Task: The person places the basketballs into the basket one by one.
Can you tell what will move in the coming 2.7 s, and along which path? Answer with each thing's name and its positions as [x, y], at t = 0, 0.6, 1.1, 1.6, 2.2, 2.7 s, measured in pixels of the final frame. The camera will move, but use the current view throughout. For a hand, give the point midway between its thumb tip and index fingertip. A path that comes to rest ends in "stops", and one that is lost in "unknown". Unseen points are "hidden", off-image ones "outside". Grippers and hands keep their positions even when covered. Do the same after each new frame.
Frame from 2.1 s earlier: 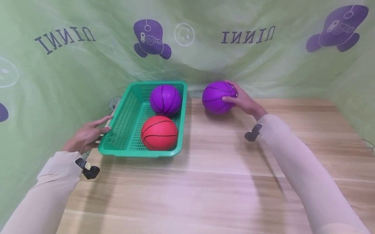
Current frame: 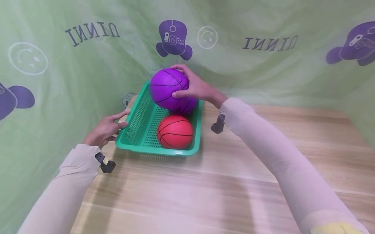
purple basketball: [169, 88] [150, 97] [149, 112] [151, 115] [153, 114] [155, 115]
right hand: [171, 80] [150, 94] [144, 110] [145, 115] [156, 109] [186, 106]

